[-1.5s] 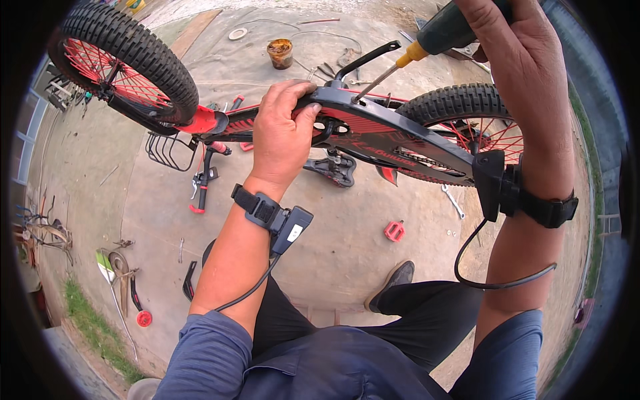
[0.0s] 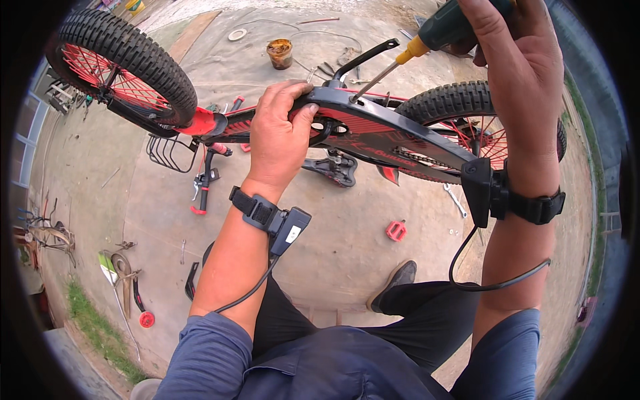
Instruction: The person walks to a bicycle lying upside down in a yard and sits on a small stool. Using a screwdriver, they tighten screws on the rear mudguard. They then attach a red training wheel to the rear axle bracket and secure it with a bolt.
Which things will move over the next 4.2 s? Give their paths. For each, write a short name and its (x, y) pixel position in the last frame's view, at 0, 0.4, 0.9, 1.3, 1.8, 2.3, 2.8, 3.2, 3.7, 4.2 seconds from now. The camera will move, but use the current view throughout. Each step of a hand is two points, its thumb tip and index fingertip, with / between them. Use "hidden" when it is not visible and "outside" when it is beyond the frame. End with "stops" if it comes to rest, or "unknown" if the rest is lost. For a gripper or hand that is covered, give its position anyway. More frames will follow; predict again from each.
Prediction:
green and yellow screwdriver: (422, 44) (508, 63) (388, 258) (361, 275) (357, 273) (352, 271) (347, 268) (352, 241) (422, 237) (414, 229)
left hand: (312, 107)/(307, 88) (313, 105)/(310, 84) (317, 149)/(316, 131) (306, 189)/(306, 174) (261, 204)/(261, 188) (252, 207)/(249, 192) (260, 207)/(259, 192) (326, 231)/(326, 213) (425, 247)/(421, 232) (415, 242)/(414, 226)
right hand: outside (584, 69)/(575, 40) (395, 243)/(396, 232) (354, 253)/(356, 254) (339, 263)/(335, 255) (339, 257)/(337, 257) (329, 249)/(331, 247) (335, 218)/(338, 217) (429, 206)/(428, 200) (504, 189)/(501, 187)

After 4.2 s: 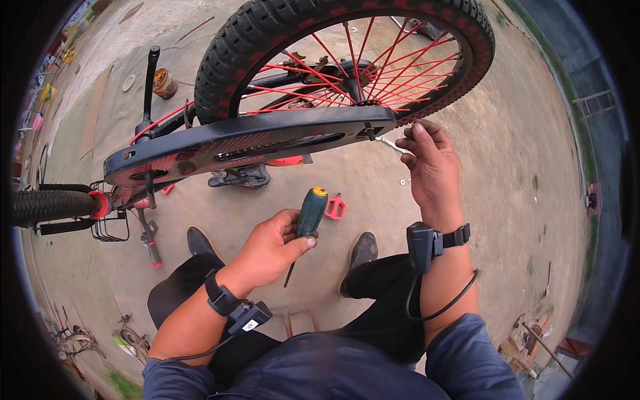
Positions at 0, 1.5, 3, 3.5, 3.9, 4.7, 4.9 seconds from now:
green and yellow screwdriver: (307, 226) (287, 208) (342, 230) (346, 217) (345, 212) (350, 210) (350, 209)
small metal screw: hidden (367, 150) (364, 156) (359, 136) (358, 133) (360, 132) (363, 129)
left hand: (311, 242)/(310, 220) (297, 220)/(289, 203) (341, 255)/(336, 231) (350, 234)/(344, 213) (350, 229)/(343, 208) (356, 227)/(349, 207) (356, 227)/(349, 206)
right hand: (418, 127)/(414, 124) (373, 152)/(369, 150) (371, 154)/(360, 155) (365, 137)/(355, 142) (363, 133)/(355, 139) (365, 131)/(358, 136) (369, 131)/(362, 134)

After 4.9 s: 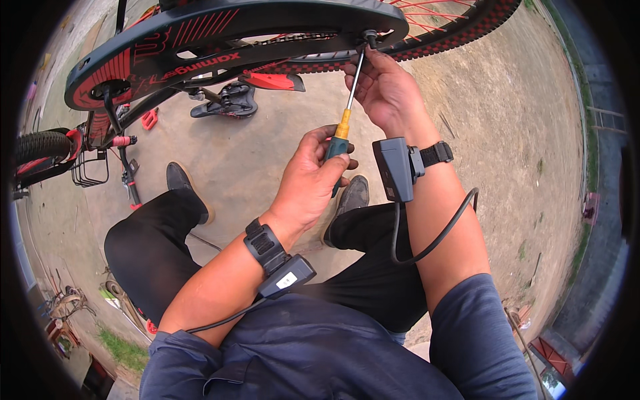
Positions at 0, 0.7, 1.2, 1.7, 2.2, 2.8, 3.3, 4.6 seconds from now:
green and yellow screwdriver: (341, 133) (355, 133) (355, 131) (366, 131) (371, 132) (373, 132) (374, 131) (382, 132)
left hand: (347, 155)/(340, 131) (364, 158)/(356, 135) (364, 155)/(352, 133) (380, 155)/(362, 132) (382, 154)/(371, 134) (385, 154)/(376, 133) (389, 154)/(371, 131) (376, 186)/(390, 167)
right hand: (372, 48)/(363, 52) (372, 47)/(362, 51) (374, 46)/(364, 49) (372, 46)/(363, 48) (391, 43)/(390, 40) (392, 37)/(390, 31) (369, 56)/(369, 63) (372, 63)/(363, 72)

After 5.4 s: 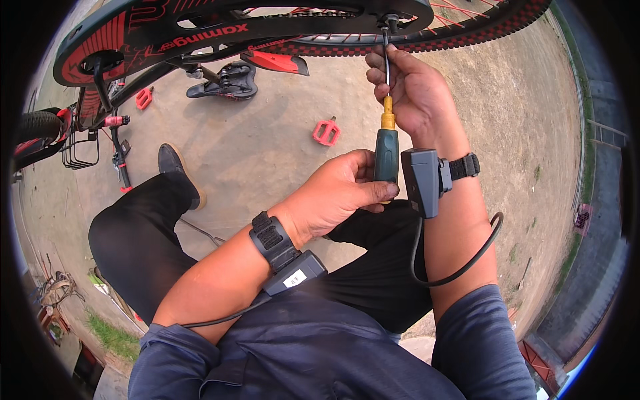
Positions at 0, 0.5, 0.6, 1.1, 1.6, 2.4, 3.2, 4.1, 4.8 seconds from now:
left hand: (394, 186)/(396, 171) (393, 186)/(392, 171) (393, 183)/(393, 169) (391, 187)/(388, 167) (393, 183)/(390, 164) (385, 181)/(384, 162) (385, 178)/(385, 159) (384, 179)/(383, 161) (383, 178)/(377, 156)
right hand: (394, 47)/(377, 50) (392, 46)/(374, 48) (392, 46)/(374, 47) (393, 44)/(371, 46) (392, 43)/(370, 44) (391, 39)/(369, 42) (389, 38)/(369, 39) stops

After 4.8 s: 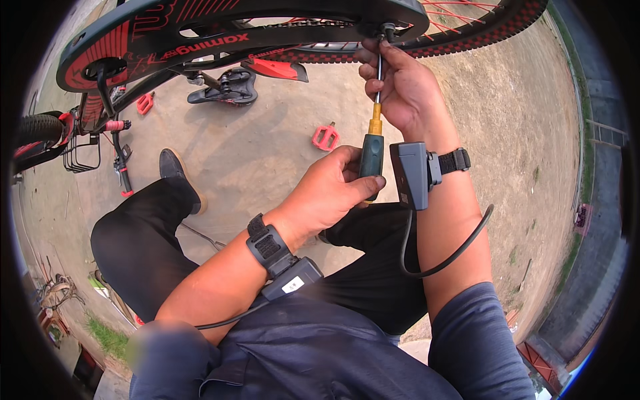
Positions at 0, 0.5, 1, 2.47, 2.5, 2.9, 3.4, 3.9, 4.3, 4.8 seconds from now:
green and yellow screwdriver: (375, 128) (378, 128) (380, 127) (298, 147) (294, 150) (181, 166) (84, 191) (33, 180) hidden hidden
left hand: (381, 183)/(375, 162) (382, 184)/(379, 160) (387, 183)/(383, 162) (295, 206)/(297, 173) (289, 209)/(290, 174) (166, 221)/(168, 186) (57, 220)/(57, 192) unknown
right hand: (386, 42)/(364, 44) (386, 44)/(365, 43) (387, 43)/(366, 42) (435, 21)/(409, 21) (434, 21)/(408, 21) (433, 16)/(403, 19) (429, 16)/(398, 21) (424, 11)/(408, 19) (402, 19)/(425, 9) (384, 27)/(422, 9)

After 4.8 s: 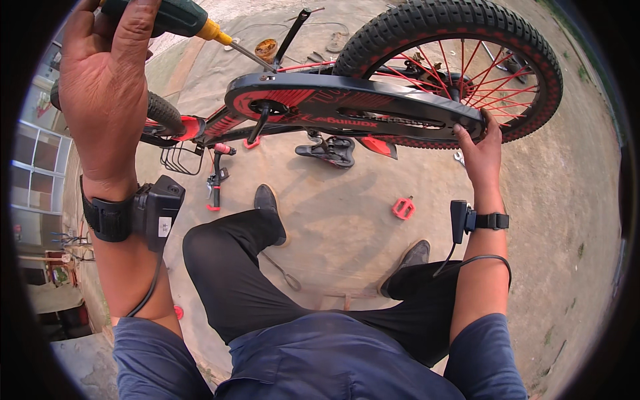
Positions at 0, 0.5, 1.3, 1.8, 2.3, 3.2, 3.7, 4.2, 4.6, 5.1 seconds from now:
green and yellow screwdriver: (200, 26) (217, 20) (214, 24) (217, 24) (231, 20) (240, 14) (238, 12) (238, 10) (243, 12) (247, 57)
left hand: (144, 16)/outside outside outside outside outside outside outside outside outside (166, 18)/outside
right hand: (458, 126)/(484, 110) (461, 136)/(487, 111) (459, 135)/(488, 112) (460, 135)/(488, 113) (461, 135)/(488, 113) (460, 135)/(487, 114) (461, 136)/(487, 114) (459, 135)/(486, 113) (461, 136)/(488, 114) (465, 153)/(479, 150)

